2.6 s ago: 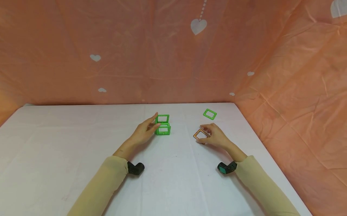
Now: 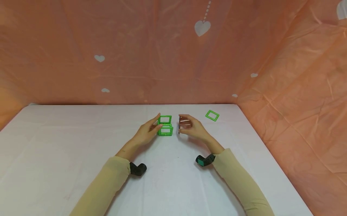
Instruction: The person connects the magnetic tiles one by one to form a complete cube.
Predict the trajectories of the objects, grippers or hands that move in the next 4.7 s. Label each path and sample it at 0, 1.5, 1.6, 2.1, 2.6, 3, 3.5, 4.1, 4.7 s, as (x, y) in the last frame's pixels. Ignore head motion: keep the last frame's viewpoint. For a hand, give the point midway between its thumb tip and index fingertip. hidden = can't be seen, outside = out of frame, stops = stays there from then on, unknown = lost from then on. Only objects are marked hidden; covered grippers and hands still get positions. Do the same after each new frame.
right hand: (177, 123) (171, 122) (171, 122) (170, 121) (172, 121) (180, 119) (191, 115) (201, 111) (207, 114)

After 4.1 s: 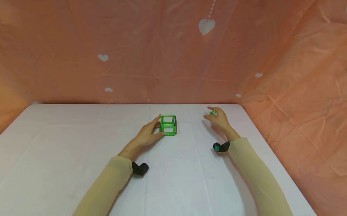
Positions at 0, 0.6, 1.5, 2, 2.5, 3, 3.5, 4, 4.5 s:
green square magnetic tile: (215, 113) (215, 115) (214, 117) (209, 118) (202, 116) (195, 116) (188, 116) (180, 115) (174, 117)
right hand: (204, 111) (211, 114) (211, 117) (206, 117) (199, 115) (191, 116) (185, 116) (176, 115) (171, 117)

